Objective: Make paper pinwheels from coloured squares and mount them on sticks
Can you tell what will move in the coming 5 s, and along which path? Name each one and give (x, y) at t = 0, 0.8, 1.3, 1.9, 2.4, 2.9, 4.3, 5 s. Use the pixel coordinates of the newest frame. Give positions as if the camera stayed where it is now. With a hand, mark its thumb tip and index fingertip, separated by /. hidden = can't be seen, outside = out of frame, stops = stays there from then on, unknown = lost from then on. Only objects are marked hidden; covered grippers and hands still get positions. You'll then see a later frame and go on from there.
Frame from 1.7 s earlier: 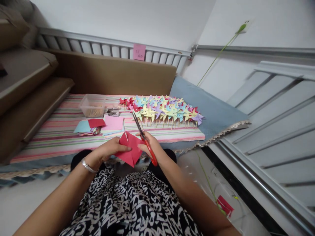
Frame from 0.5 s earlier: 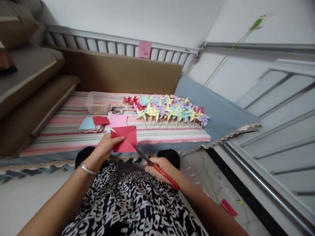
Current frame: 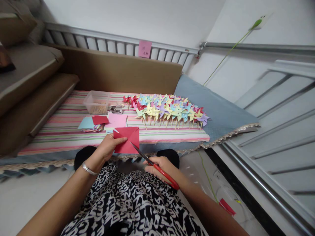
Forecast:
red paper square for a pinwheel: (127, 140) (107, 137) (103, 134) (114, 137) (128, 145) (132, 140) (126, 133) (127, 130)
red-handled scissors: (153, 164) (152, 163) (127, 126) (120, 122) stops
left hand: (129, 139)/(128, 137) (111, 135)/(109, 134) (104, 134)/(103, 132) (114, 137)/(115, 132) (126, 146)/(128, 141) (125, 144)/(127, 141) (123, 132)/(128, 130) (125, 131)/(129, 131)
right hand: (145, 169)/(143, 166) (149, 166)/(148, 166) (129, 130)/(128, 125) (119, 123)/(118, 125) (125, 137)/(125, 134) (133, 131)/(134, 129) (146, 131)/(139, 130) (130, 139)/(131, 143)

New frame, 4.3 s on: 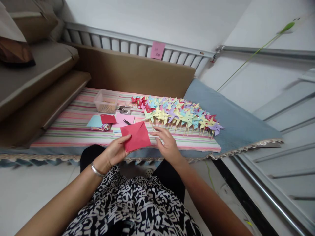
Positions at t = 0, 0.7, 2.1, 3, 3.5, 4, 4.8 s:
red paper square for a pinwheel: (135, 136) (137, 134) (133, 134) (135, 138) (137, 141) (136, 142) (145, 146)
left hand: (132, 136)/(137, 133) (135, 135)/(139, 135) (133, 135)/(132, 133) (137, 140)/(137, 137) (140, 144)/(140, 142) (141, 145)/(140, 143) (140, 140)/(141, 138)
right hand: (157, 137)/(150, 135) (139, 143)/(140, 147) (142, 143)/(141, 147) (143, 148)/(141, 149) (141, 145)/(142, 146) (141, 144)/(142, 143) (144, 146)/(142, 135)

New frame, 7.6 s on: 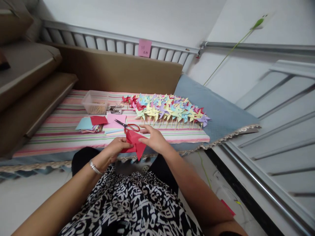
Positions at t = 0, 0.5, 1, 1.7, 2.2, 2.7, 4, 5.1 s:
red paper square for a pinwheel: (135, 144) (137, 146) (134, 138) (128, 136) (129, 137) (130, 138) (136, 150) (136, 132)
left hand: (135, 146)/(134, 145) (136, 147)/(134, 145) (135, 140)/(136, 138) (128, 136)/(125, 136) (130, 137)/(127, 137) (132, 139)/(132, 138) (135, 150)/(134, 148) (139, 131)/(138, 130)
right hand: (140, 140)/(138, 126) (137, 147)/(133, 139) (134, 137)/(136, 129) (142, 144)/(138, 133) (138, 145)/(134, 145) (135, 140)/(134, 141) (138, 148)/(132, 134) (137, 132)/(143, 122)

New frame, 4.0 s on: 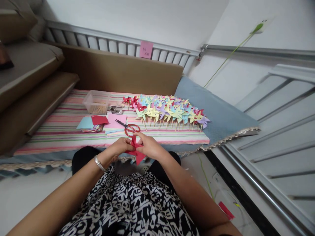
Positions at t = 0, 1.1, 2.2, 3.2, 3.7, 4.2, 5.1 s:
red paper square for a pinwheel: (137, 150) (137, 133) (133, 124) (127, 122) stops
left hand: (135, 150)/(135, 148) (139, 131)/(139, 130) (134, 123)/(134, 123) (128, 121)/(127, 122) (130, 124)/(129, 125) (130, 124)/(129, 124) (129, 122)/(127, 123)
right hand: (139, 148)/(132, 134) (138, 132)/(144, 122) (136, 121)/(140, 117) (133, 127)/(132, 127) (130, 124)/(130, 126) (132, 123)/(131, 125) (135, 121)/(137, 122)

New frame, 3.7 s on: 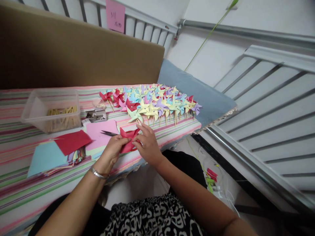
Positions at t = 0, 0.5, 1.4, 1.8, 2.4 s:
right hand: (133, 140)/(133, 142) (135, 138)/(133, 140) (140, 134)/(139, 132) (134, 140)/(134, 143) (131, 142)/(131, 142)

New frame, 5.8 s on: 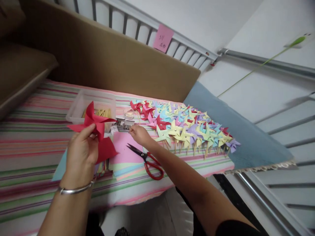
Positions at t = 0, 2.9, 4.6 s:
right hand: (132, 131)/(130, 133) (126, 128)/(125, 128) (136, 141)/(135, 142)

